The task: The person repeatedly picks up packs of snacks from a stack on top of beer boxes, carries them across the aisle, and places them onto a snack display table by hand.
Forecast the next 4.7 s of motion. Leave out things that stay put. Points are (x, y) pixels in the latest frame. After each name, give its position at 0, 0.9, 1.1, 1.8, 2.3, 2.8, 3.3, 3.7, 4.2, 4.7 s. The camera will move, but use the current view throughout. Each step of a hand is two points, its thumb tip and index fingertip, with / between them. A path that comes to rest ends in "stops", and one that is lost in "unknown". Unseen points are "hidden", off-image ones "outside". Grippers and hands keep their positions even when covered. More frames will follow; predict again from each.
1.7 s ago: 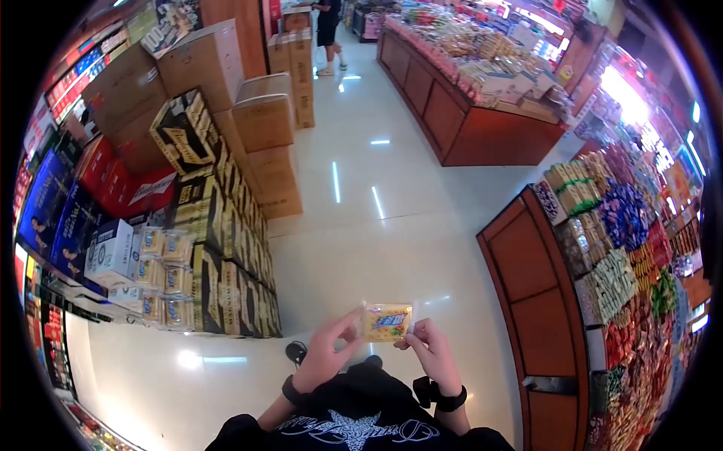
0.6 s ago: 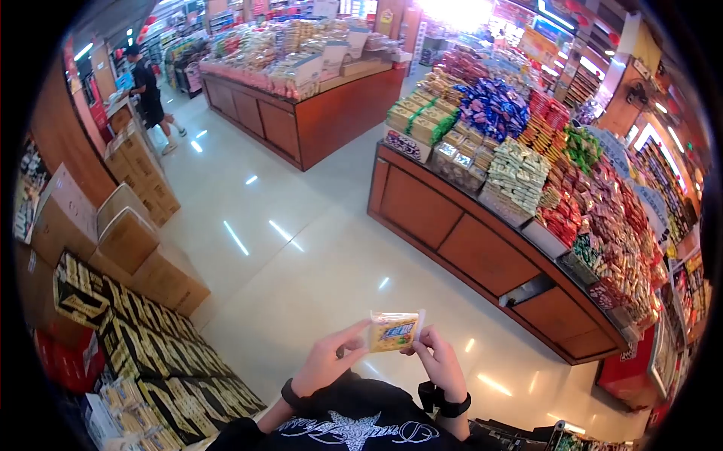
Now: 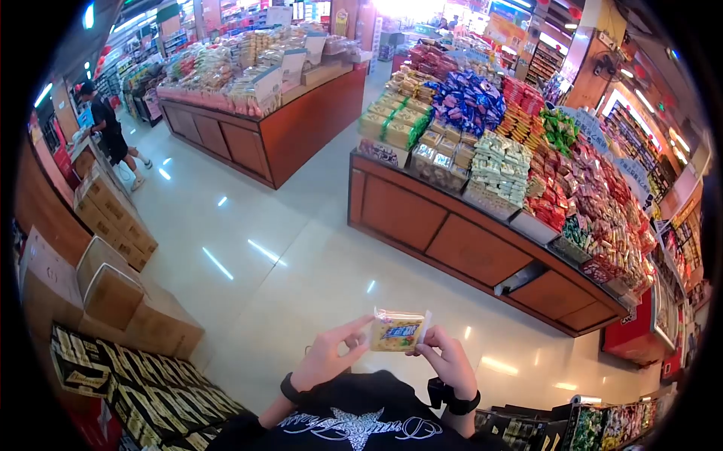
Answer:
yellow cracker pack with blue lettering: (399, 331) (424, 248) (453, 237) (491, 223) (471, 186) (458, 168) stops
left hand: (365, 346)/(369, 313) (399, 254)/(396, 227) (433, 242)/(433, 218) (477, 219)/(479, 206) (460, 183)/(462, 173) (447, 165)/(449, 160) (457, 167)/(453, 161) (467, 174)/(461, 165) (470, 183)/(463, 176) (465, 186)/(455, 175)
right hand: (417, 346)/(421, 345) (447, 256)/(450, 257) (474, 247)/(476, 245) (504, 237)/(504, 228) (480, 198)/(482, 187) (462, 170)/(464, 169) (468, 164)/(464, 167) (480, 160)/(472, 163) (492, 151)/(482, 153) (490, 156)/(480, 158)

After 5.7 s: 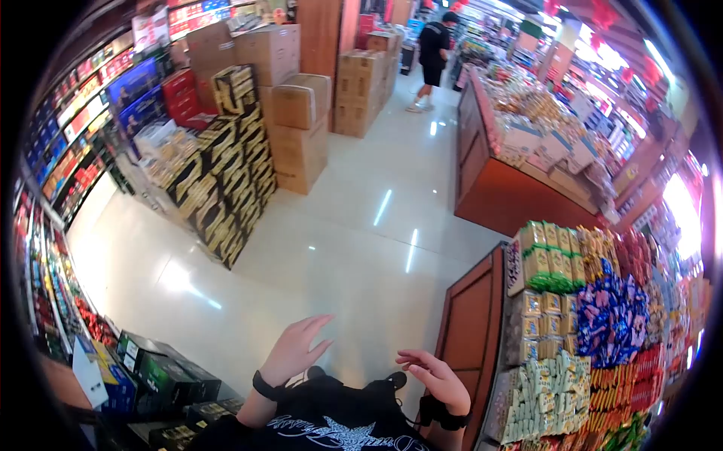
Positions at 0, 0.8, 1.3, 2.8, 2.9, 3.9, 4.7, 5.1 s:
left hand: (332, 342)/(331, 318) (208, 342)/(200, 325) (174, 280)/(167, 269) (130, 217)/(126, 209) (129, 213)/(125, 204) (143, 174)/(143, 172) (146, 179)/(150, 181) (148, 178)/(150, 180)
right hand: (410, 366)/(401, 352) (250, 308)/(242, 300) (228, 217)/(223, 213) (171, 179)/(172, 175) (172, 173)/(173, 170) (163, 166)/(165, 163) (156, 169)/(163, 164) (151, 169)/(158, 162)

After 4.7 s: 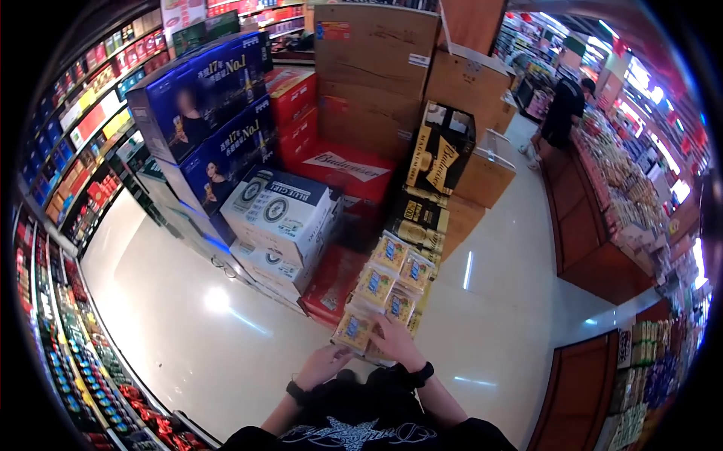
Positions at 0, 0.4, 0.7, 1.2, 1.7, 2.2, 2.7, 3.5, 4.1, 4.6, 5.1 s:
yellow cracker pack with blue lettering: (354, 329) (360, 333) (378, 345) (480, 385) (547, 419) (563, 424) (589, 382) (603, 359) (622, 391) (624, 414) (636, 397)
left hand: (350, 356)/(348, 350) (352, 354)/(349, 350) (361, 362)/(358, 358) (461, 400)/(453, 395) (534, 427)/(531, 419) (554, 427)/(553, 420) (584, 382)/(581, 377) (599, 356)/(597, 353) (618, 385)/(618, 381) (623, 404)/(624, 401) (636, 388)/(635, 388)
right hand: (369, 334)/(372, 317) (379, 352)/(384, 329) (399, 366)/(400, 344) (493, 407)/(499, 386) (544, 440)/(555, 423) (551, 446)/(563, 433) (581, 404)/(589, 394) (597, 380)/(604, 368) (617, 407)/(622, 399) (615, 429)/(622, 423) (628, 411)/(633, 407)

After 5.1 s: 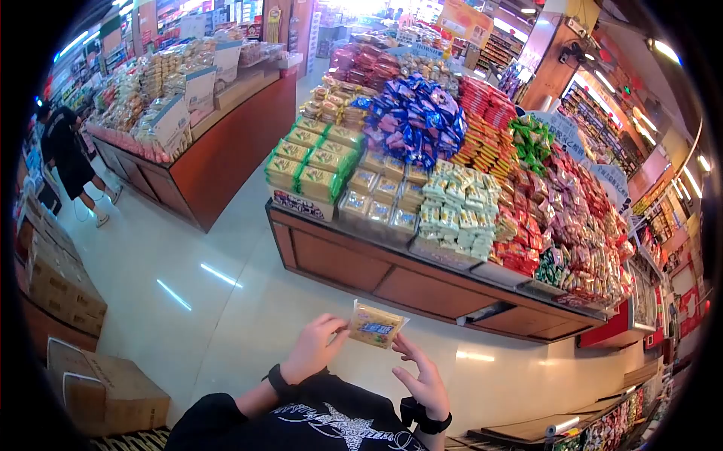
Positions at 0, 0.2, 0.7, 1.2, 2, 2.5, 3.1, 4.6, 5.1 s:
yellow cracker pack with blue lettering: (375, 327) (357, 278) (361, 219) (383, 208) (381, 211) (381, 211) (381, 211) hidden hidden
left hand: (346, 334)/(347, 324) (329, 287)/(331, 270) (337, 228)/(341, 216) (376, 216)/(371, 207) (351, 216)/(336, 210) (287, 331)/(265, 331) outside outside unknown
right hand: (393, 371)/(401, 334) (373, 325)/(387, 286) (370, 251)/(378, 229) (388, 221)/(393, 219) (370, 207)/(374, 215) (317, 253)/(322, 257) (288, 405)/(293, 403) outside outside

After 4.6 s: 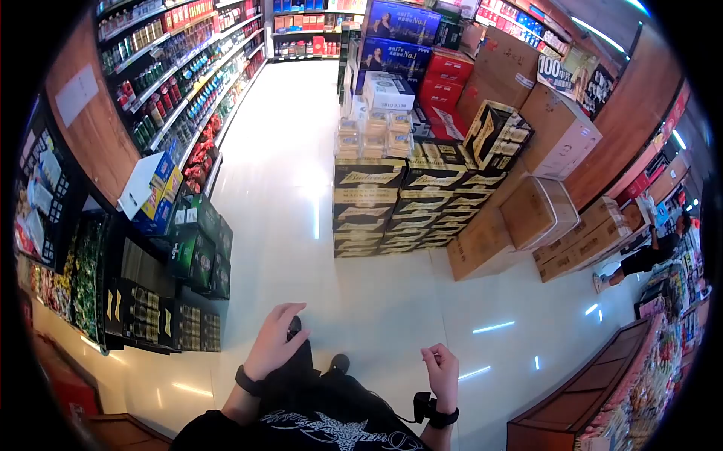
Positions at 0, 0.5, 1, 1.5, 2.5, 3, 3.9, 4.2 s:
left hand: (307, 332)/(303, 306) (308, 282)/(307, 258) (276, 221)/(277, 201) (281, 211)/(283, 194) (295, 201)/(293, 183) (290, 199)/(288, 179) (287, 199)/(285, 178) (284, 215)/(281, 195)
right hand: (425, 349)/(425, 358) (419, 315)/(418, 318) (378, 251)/(381, 254) (376, 230)/(379, 233) (380, 205)/(381, 210) (384, 198)/(385, 203) (400, 208)/(400, 213) (386, 223)/(385, 227)

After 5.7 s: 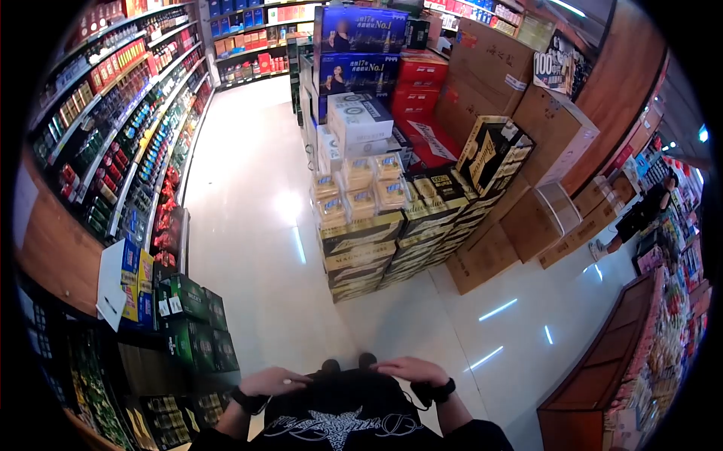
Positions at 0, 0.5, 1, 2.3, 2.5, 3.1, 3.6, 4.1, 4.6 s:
yellow cracker pack with blue lettering: (330, 209) (330, 209) (330, 209) (330, 209) (330, 209) (327, 209) (318, 210) (323, 252) (346, 409)
left hand: (304, 387)/(311, 382) (320, 416)/(324, 414) (310, 349)/(310, 337) (313, 229)/(311, 223) (315, 228)/(313, 234) (312, 230)/(311, 230) (300, 232)/(301, 229) (298, 266)/(300, 263) (319, 390)/(331, 383)
right hand: (380, 370)/(372, 367) (359, 399)/(373, 409) (380, 334)/(377, 330) (339, 218)/(344, 207) (339, 214)/(345, 211) (328, 220)/(335, 216) (314, 227)/(323, 223) (310, 284)/(326, 275) (307, 432)/(331, 427)

